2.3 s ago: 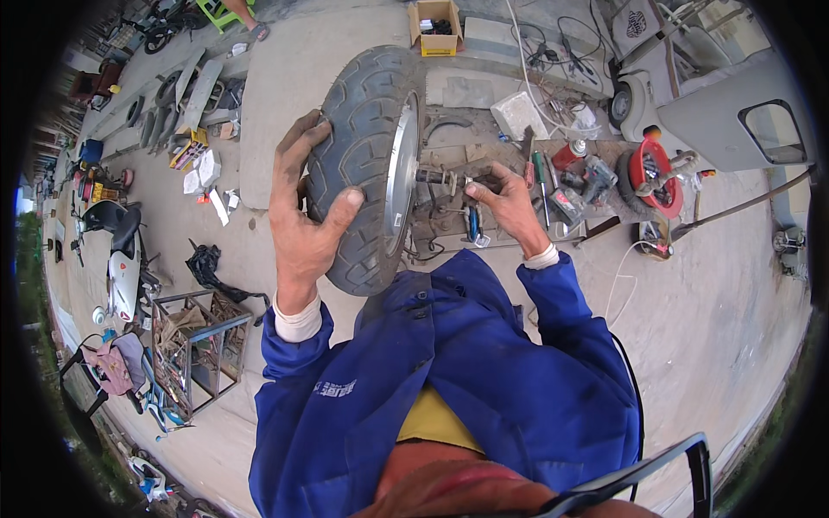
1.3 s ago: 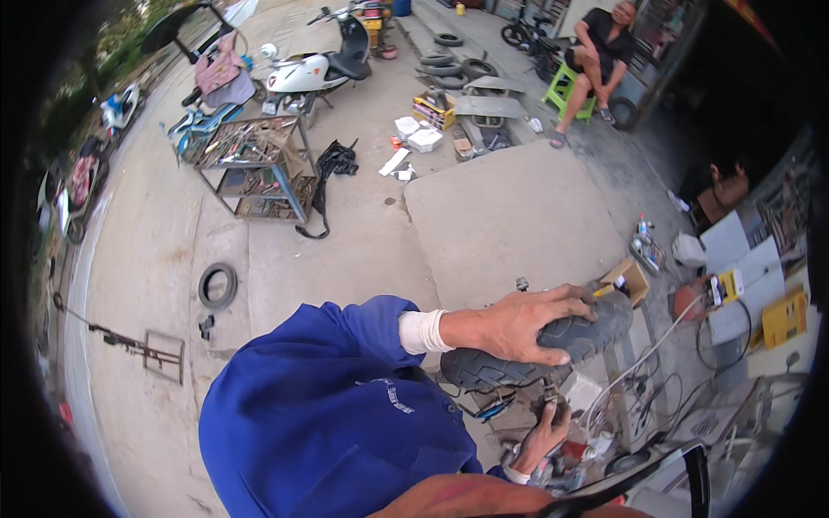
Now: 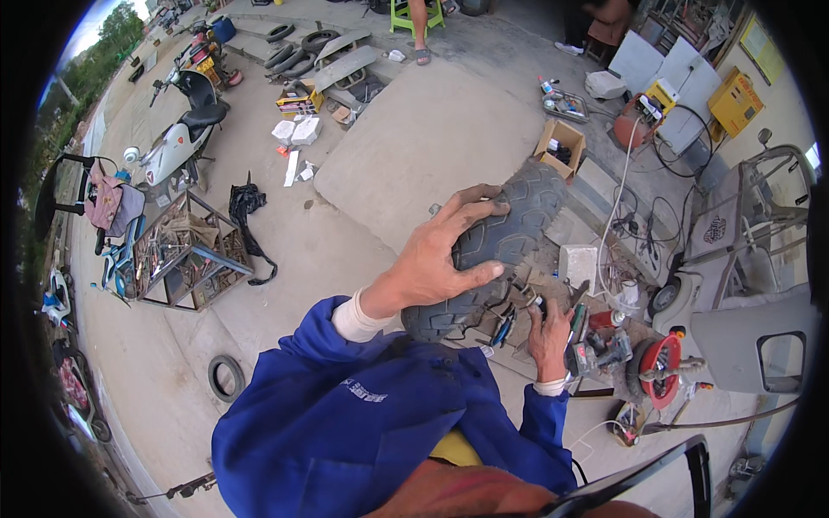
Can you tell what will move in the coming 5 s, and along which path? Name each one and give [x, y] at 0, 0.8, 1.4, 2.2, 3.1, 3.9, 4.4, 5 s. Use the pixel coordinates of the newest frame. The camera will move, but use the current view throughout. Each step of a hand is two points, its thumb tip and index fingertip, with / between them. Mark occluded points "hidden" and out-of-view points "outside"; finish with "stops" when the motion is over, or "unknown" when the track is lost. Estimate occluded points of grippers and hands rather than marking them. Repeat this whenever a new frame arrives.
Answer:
scooter hub-motor wheel with black tire: [490, 253] [484, 247] [498, 271] [504, 275] [497, 272] stops
left hand: [502, 272]/[504, 210] [504, 267]/[500, 203] [452, 217]/[455, 214] [457, 217]/[457, 228] [446, 216]/[452, 225] stops
right hand: [532, 305]/[541, 299] [531, 298]/[532, 295] [543, 312]/[539, 309] [541, 311]/[534, 317] [535, 311]/[533, 314] [542, 305]/[526, 329] [544, 306]/[528, 323] [538, 308]/[535, 316]

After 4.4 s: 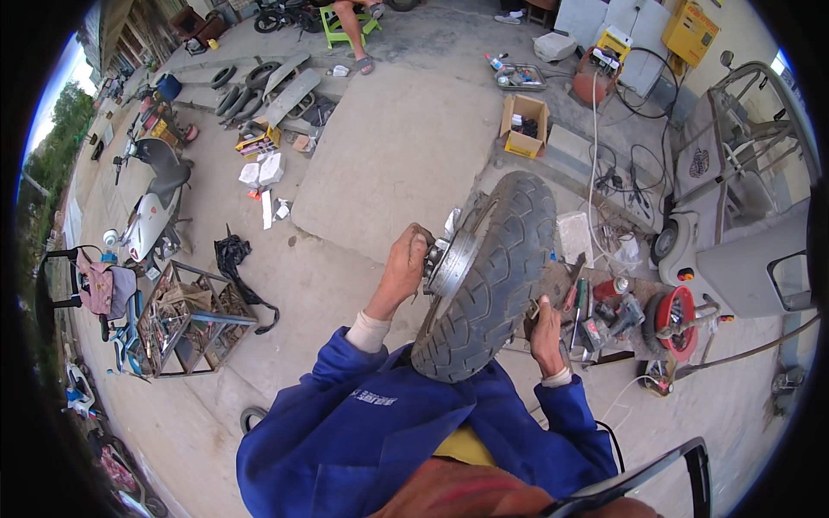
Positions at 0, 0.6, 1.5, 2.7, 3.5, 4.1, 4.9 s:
scooter hub-motor wheel with black tire: [486, 275] [484, 277] [457, 263] [484, 274] [453, 261] [464, 271] [494, 275]
left hand: [419, 232]/[429, 243] [421, 234]/[429, 244] [402, 231]/[413, 242] [427, 226]/[433, 240] [402, 225]/[413, 240] [406, 226]/[416, 240] [429, 230]/[439, 228]
right hand: [542, 297]/[530, 317] [536, 301]/[535, 308] [549, 292]/[531, 312] [538, 296]/[529, 312] [520, 306]/[525, 304] [537, 294]/[527, 319] [491, 304]/[520, 256]

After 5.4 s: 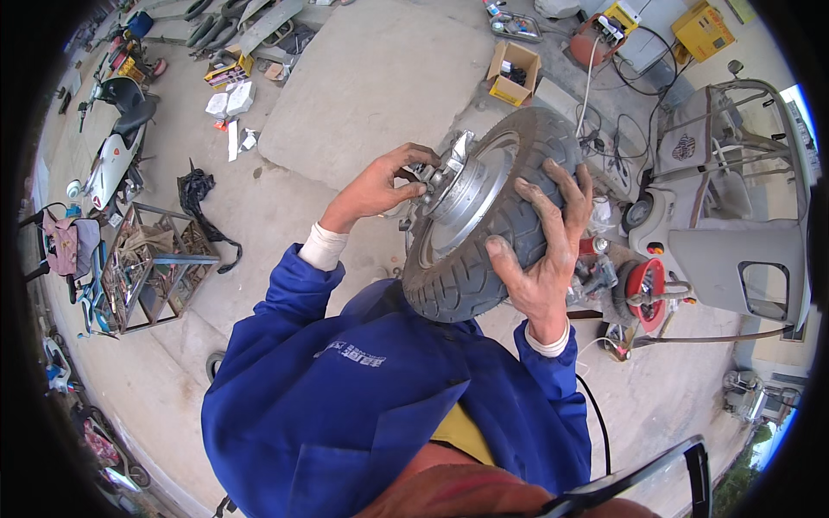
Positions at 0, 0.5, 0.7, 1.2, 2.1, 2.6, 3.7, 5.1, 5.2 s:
scooter hub-motor wheel with black tire: [490, 211] [487, 208] [487, 206] [483, 204] [489, 206] [484, 214] [499, 260] [538, 255] [538, 251]
left hand: [426, 184]/[436, 161] [418, 177]/[430, 161] [419, 173]/[429, 157] [422, 173]/[429, 150] [420, 226]/[444, 240] [424, 226]/[447, 238] [417, 235]/[446, 244] [474, 271]/[493, 274] [474, 268]/[495, 272]
right hand: [488, 240]/[518, 188] [483, 229]/[519, 177] [487, 217]/[521, 166] [486, 210]/[521, 158] [498, 228]/[577, 174] [469, 257]/[563, 197] [502, 337]/[584, 283] [580, 221]/[609, 231] [580, 214]/[608, 226]

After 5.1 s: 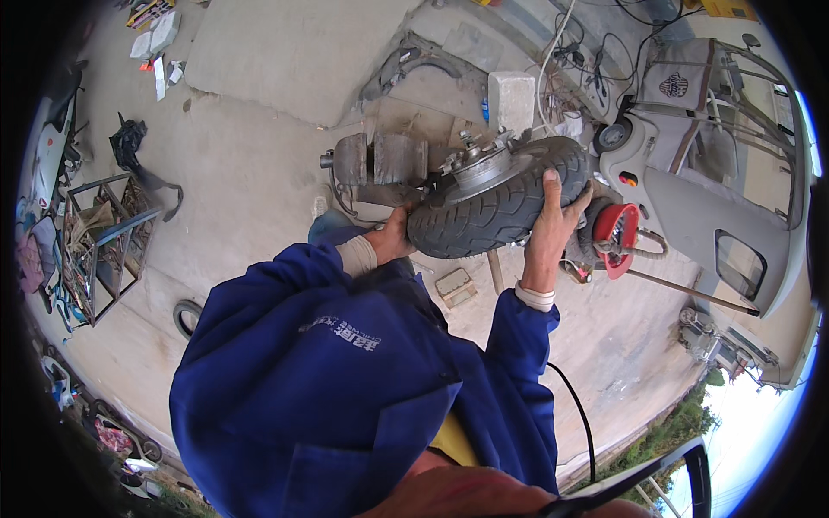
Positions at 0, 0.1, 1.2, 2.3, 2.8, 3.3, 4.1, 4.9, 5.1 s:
left hand: [416, 202]/[440, 205] [417, 199]/[442, 203] [333, 226]/[340, 222] [307, 319]/[310, 321] [332, 305]/[332, 311] [318, 287]/[317, 292] [283, 251]/[284, 246] [309, 228]/[311, 222] [326, 237]/[329, 233]
right hand: [551, 171]/[585, 180] [552, 163]/[585, 174] [608, 253]/[606, 246] [462, 332]/[465, 337] [447, 312]/[452, 313] [424, 291]/[421, 290] [409, 289]/[409, 288] [437, 281]/[438, 277] [434, 270]/[437, 264]

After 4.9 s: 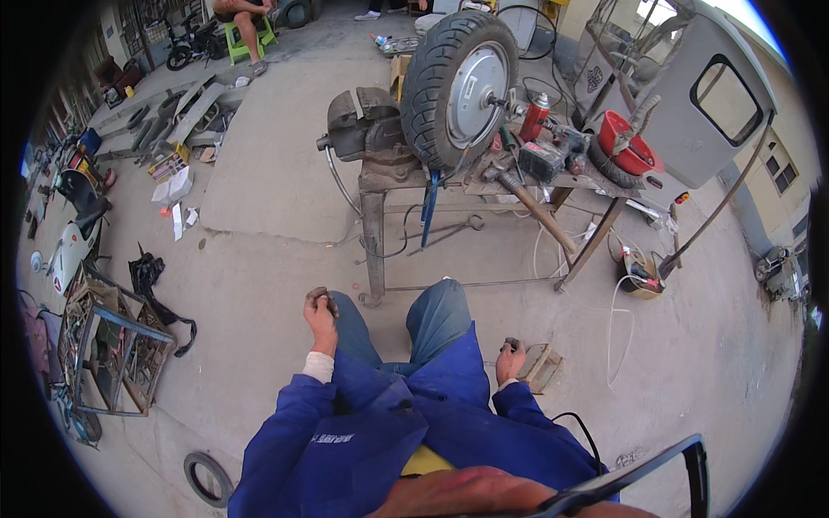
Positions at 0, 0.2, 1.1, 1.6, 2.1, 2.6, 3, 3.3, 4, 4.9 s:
left hand: [325, 296]/[326, 289] [348, 303]/[350, 297] [368, 319]/[371, 314] [376, 324]/[379, 318] [394, 207]/[373, 179] [451, 91]/[403, 56] [452, 69]/[405, 30] [454, 69]/[417, 31] stops
right hand: [509, 345]/[508, 340] [494, 308]/[494, 303] [517, 109]/[523, 119] [520, 112]/[527, 120] [518, 102]/[520, 116] [515, 110]/[521, 116] [512, 111]/[519, 114] [510, 113]/[519, 118] [509, 116]/[521, 108] [507, 117]/[521, 119]

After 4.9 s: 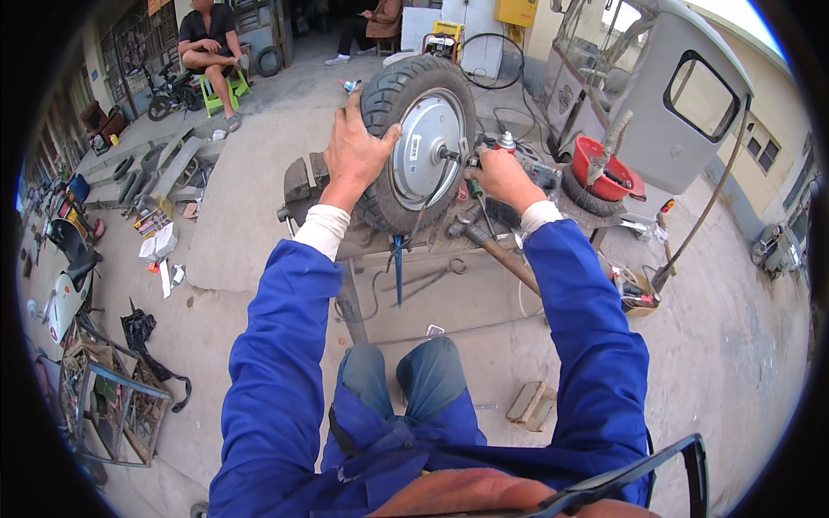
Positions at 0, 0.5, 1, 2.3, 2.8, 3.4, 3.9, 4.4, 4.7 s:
small metal axle bracket: [464, 152] [462, 151] [465, 153] [465, 152] [464, 154] [463, 151] [469, 152] [456, 226] hidden
right hand: [465, 167]/[481, 167] [475, 164]/[480, 164] [473, 165]/[485, 152] [467, 171]/[477, 160] [467, 170]/[480, 154] [460, 165]/[469, 149] [463, 164]/[474, 150] [470, 238]/[470, 226] [459, 241]/[457, 242]

